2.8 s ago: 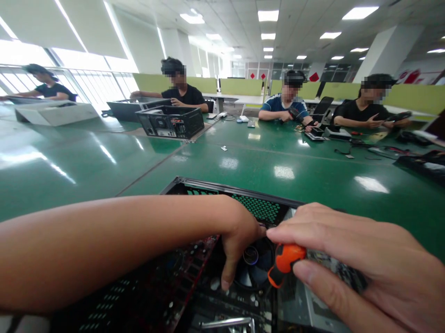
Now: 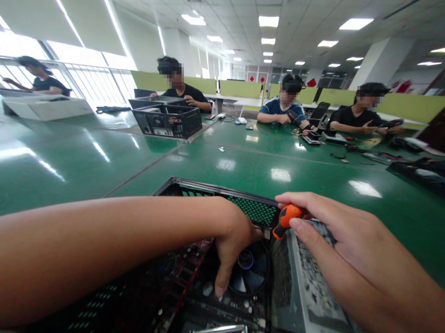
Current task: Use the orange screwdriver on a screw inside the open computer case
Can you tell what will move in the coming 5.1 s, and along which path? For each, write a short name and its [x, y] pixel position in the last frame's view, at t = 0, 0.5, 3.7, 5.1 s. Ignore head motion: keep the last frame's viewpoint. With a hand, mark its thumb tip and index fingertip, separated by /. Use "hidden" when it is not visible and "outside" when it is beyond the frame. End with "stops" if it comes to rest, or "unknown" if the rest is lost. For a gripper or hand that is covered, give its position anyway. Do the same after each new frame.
orange and black screwdriver: [284, 225] [282, 226] [272, 276] [285, 224]
right hand: [290, 221]/[272, 200] [286, 224]/[277, 217] [269, 261]/[246, 245] [295, 220]/[273, 203]

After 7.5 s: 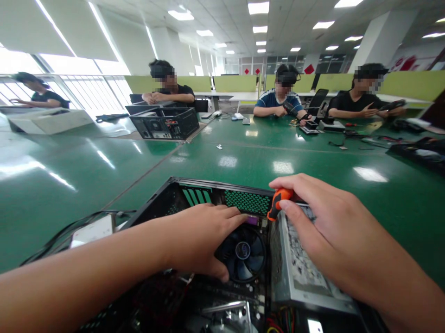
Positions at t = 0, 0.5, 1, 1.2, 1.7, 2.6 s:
orange and black screwdriver: [275, 208] [277, 213] [295, 216] [297, 226] [294, 262] [284, 225]
open black computer case: [207, 285] [207, 285] [230, 268] [232, 271] [224, 283] [224, 283]
right hand: [285, 200]/[268, 191] [281, 204]/[266, 199] [301, 192]/[296, 186] [303, 202]/[300, 195] [324, 256]/[324, 214] [297, 232]/[294, 207]

